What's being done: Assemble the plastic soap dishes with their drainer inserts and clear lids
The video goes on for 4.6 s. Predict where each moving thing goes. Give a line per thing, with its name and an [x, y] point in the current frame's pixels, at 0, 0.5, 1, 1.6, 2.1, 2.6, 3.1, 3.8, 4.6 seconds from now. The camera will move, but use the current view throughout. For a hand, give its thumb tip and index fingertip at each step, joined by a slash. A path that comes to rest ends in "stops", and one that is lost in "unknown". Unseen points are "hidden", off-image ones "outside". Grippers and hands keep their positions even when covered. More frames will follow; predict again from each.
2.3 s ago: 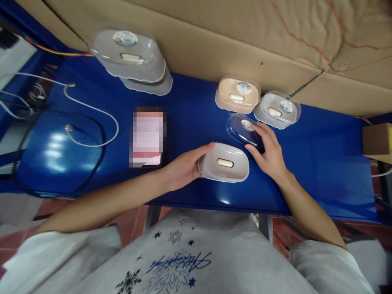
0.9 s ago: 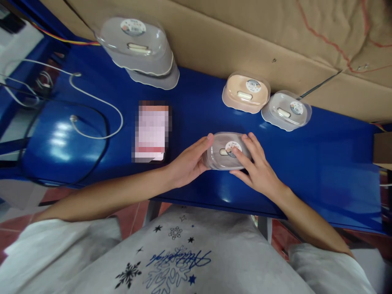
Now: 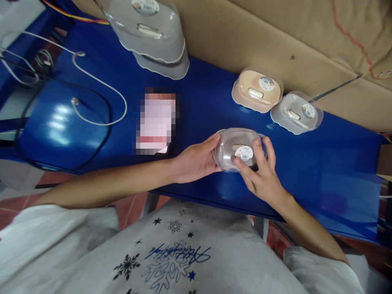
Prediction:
clear lid with sticker: [240, 150] [240, 148] [242, 139] [228, 129] [206, 100] stops
grey slotted soap dish: [238, 150] [237, 149] [241, 141] [228, 132] [206, 103] stops
clear lid with sticker: [259, 87] [259, 87] [259, 87] [259, 87] [254, 132] [275, 149] [257, 115] [258, 112] [258, 112]
peach slotted soap dish: [256, 92] [256, 92] [256, 92] [256, 92] [252, 135] [251, 167] [247, 170] [258, 161] [257, 143]
cream drainer insert: [255, 94] [255, 94] [255, 94] [255, 94] [250, 131] [245, 164] [244, 168] [241, 172] [236, 181]
left hand: [225, 133]/[240, 139] [224, 131]/[238, 134] [232, 152]/[228, 115] [225, 157]/[234, 134] [216, 134]/[223, 108] [231, 181]/[246, 141] [228, 182]/[243, 151] [227, 184]/[244, 142] [232, 165]/[231, 162]
right hand: [241, 169]/[239, 159] [242, 168]/[248, 148] [247, 159]/[243, 147] [245, 139]/[239, 116] [247, 147]/[245, 130] [258, 168]/[267, 133] [254, 136]/[249, 110] [254, 176]/[250, 152] [229, 208]/[226, 179]

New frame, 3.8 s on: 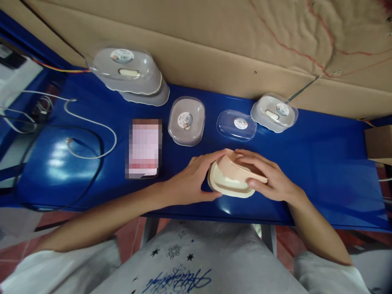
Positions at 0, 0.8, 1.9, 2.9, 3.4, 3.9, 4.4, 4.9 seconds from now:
clear lid with sticker: [236, 125] [236, 125] [236, 125] [236, 125] [237, 135] [237, 151] [217, 165] [217, 168]
peach slotted soap dish: [241, 168] [236, 151] [230, 161] [215, 166] stops
cream drainer insert: [231, 181] [228, 190] [216, 172] [217, 166] [217, 169] [218, 169] [216, 166] [215, 166]
left hand: [220, 195]/[227, 152] [217, 176]/[217, 173] [205, 145]/[227, 163] [202, 143]/[225, 152] [205, 145]/[217, 156] [206, 144]/[223, 156] [205, 142]/[230, 154] [208, 150]/[233, 153]
right hand: [243, 183]/[235, 161] [225, 220]/[218, 191] [236, 181]/[233, 166] [222, 188]/[213, 177] [239, 154]/[244, 132] [242, 172]/[243, 143] [226, 190]/[226, 162] [223, 191]/[225, 171]

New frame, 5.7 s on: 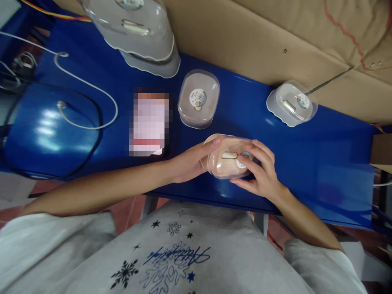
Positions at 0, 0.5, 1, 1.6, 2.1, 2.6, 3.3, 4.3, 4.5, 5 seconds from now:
clear lid with sticker: [231, 158] [230, 155] [237, 134] [233, 118] [227, 104] stops
peach slotted soap dish: [228, 155] [228, 154] [234, 136] [232, 122] [226, 108] stops
cream drainer insert: [229, 155] [229, 154] [233, 136] [232, 124] [226, 110] stops
clear lid with sticker: [295, 101] [295, 101] [295, 101] [295, 101] [294, 101] [279, 127] [235, 161] [256, 158] [279, 130] [263, 111]
grey slotted soap dish: [290, 105] [290, 105] [290, 105] [290, 105] [291, 104] [275, 130] [231, 164] [230, 165] [230, 171] [235, 168]
cream drainer insert: [290, 105] [290, 105] [290, 105] [290, 105] [291, 105] [275, 131] [231, 161] [231, 163] [230, 170] [235, 167]
left hand: [224, 136]/[245, 143] [226, 136]/[242, 142] [227, 134]/[231, 136] [226, 142]/[235, 150] [228, 154]/[234, 157] [229, 147]/[237, 158] [225, 142]/[233, 149] [226, 140]/[237, 151] [225, 141]/[235, 156] [228, 145]/[235, 153]
right hand: [231, 181]/[241, 158] [231, 179]/[239, 156] [247, 153]/[249, 143] [241, 147]/[244, 135] [270, 111]/[287, 88] [268, 146]/[284, 121] [250, 169]/[254, 148] [241, 191]/[257, 149] [257, 152]/[278, 122] [246, 121]/[262, 100]

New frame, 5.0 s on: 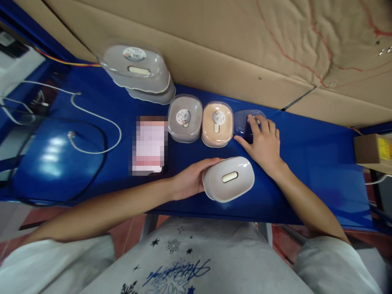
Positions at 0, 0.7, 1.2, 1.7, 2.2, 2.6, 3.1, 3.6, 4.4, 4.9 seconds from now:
clear lid with sticker: [251, 125] [249, 115] [249, 115] [249, 115] [249, 115] [249, 115] [249, 115] [249, 115] [249, 115] [251, 136]
grey slotted soap dish: [229, 179] [230, 174] [250, 151] [253, 140] [253, 140] [253, 140] [253, 140] [250, 151] [228, 165] [227, 169]
cream drainer insert: [230, 177] [231, 174] [226, 178] [227, 179] [237, 172] [237, 170] [230, 171] [227, 168] [228, 165] [228, 170]
left hand: [221, 158]/[229, 164] [212, 153]/[228, 165] [216, 156]/[234, 169] [218, 156]/[229, 167] [219, 156]/[211, 173] [212, 145]/[200, 170] [212, 150]/[233, 165] [212, 150]/[230, 156] [213, 148]/[228, 153] [216, 153]/[226, 156]
right hand: [237, 135]/[249, 116] [224, 199]/[227, 161] [245, 166]/[247, 143] [233, 192]/[230, 157] [236, 188]/[227, 168] [233, 186]/[227, 166] [235, 186]/[227, 158] [245, 167]/[243, 154] [241, 174]/[235, 153] [243, 149]/[251, 129]

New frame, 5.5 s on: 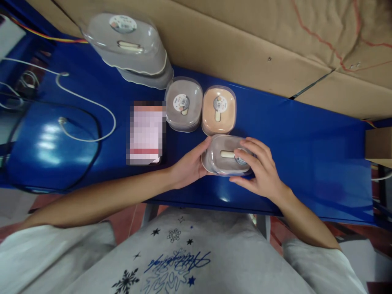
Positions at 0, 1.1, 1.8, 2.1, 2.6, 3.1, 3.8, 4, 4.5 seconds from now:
clear lid with sticker: [232, 155] [234, 150] [235, 149] [236, 151] [236, 156] [233, 162] [228, 168] [229, 167] [231, 165]
grey slotted soap dish: [227, 155] [229, 151] [230, 149] [230, 149] [230, 151] [230, 155] [225, 163] stops
cream drainer insert: [228, 154] [231, 151] [232, 148] [231, 147] [231, 151] [233, 155] [227, 164] [228, 165] [230, 164]
left hand: [211, 136]/[231, 142] [211, 133]/[232, 138] [210, 133]/[228, 139] [223, 156]/[229, 145] [226, 181]/[232, 155] [228, 186]/[232, 154] [226, 179]/[228, 149] [225, 178]/[227, 150] [221, 146]/[231, 151]
right hand: [229, 180]/[234, 151] [235, 178]/[245, 146] [231, 171]/[241, 148] [232, 169]/[239, 152] [234, 169]/[233, 165] [229, 171]/[224, 170] [222, 183]/[225, 161] [223, 182]/[234, 149] [221, 183]/[235, 141]

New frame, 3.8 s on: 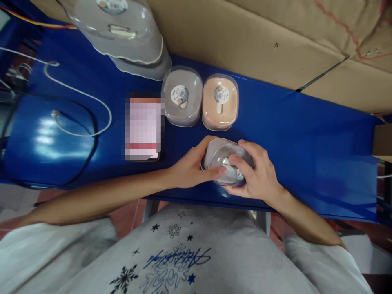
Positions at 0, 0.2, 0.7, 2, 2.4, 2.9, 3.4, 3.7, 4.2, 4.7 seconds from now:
clear lid with sticker: [182, 95] [182, 95] [182, 95] [182, 95] [182, 95] [182, 95] [190, 103] [221, 128] [232, 143] [245, 141]
grey slotted soap dish: [183, 99] [183, 99] [183, 99] [183, 99] [183, 99] [183, 99] [190, 107] [221, 132] [231, 146] [230, 158]
clear lid with sticker: [229, 165] [230, 165] [234, 162] [234, 164] [243, 154] [247, 144] [260, 111] [276, 98] [283, 98] [283, 98]
grey slotted soap dish: [226, 160] [227, 161] [229, 160] [230, 159] [241, 151] [245, 147] [257, 114] [272, 102] [279, 102] [279, 102]
cream drainer insert: [228, 161] [229, 163] [232, 162] [235, 160] hidden hidden hidden hidden [277, 102] [277, 102]
left hand: [227, 176]/[229, 145] [226, 176]/[229, 146] [222, 142]/[232, 148] [223, 150]/[236, 146] [227, 158]/[229, 158] [216, 154]/[214, 156] [202, 128]/[203, 108] [224, 158]/[234, 135] [219, 161]/[232, 132] [218, 178]/[228, 139]
right hand: [222, 181]/[226, 158] [224, 179]/[236, 145] [222, 181]/[237, 137] [225, 184]/[242, 144] [248, 169]/[238, 150] [235, 167]/[229, 147] [262, 138]/[255, 119] [270, 131]/[269, 106] [230, 167]/[231, 139] [244, 155]/[243, 136]

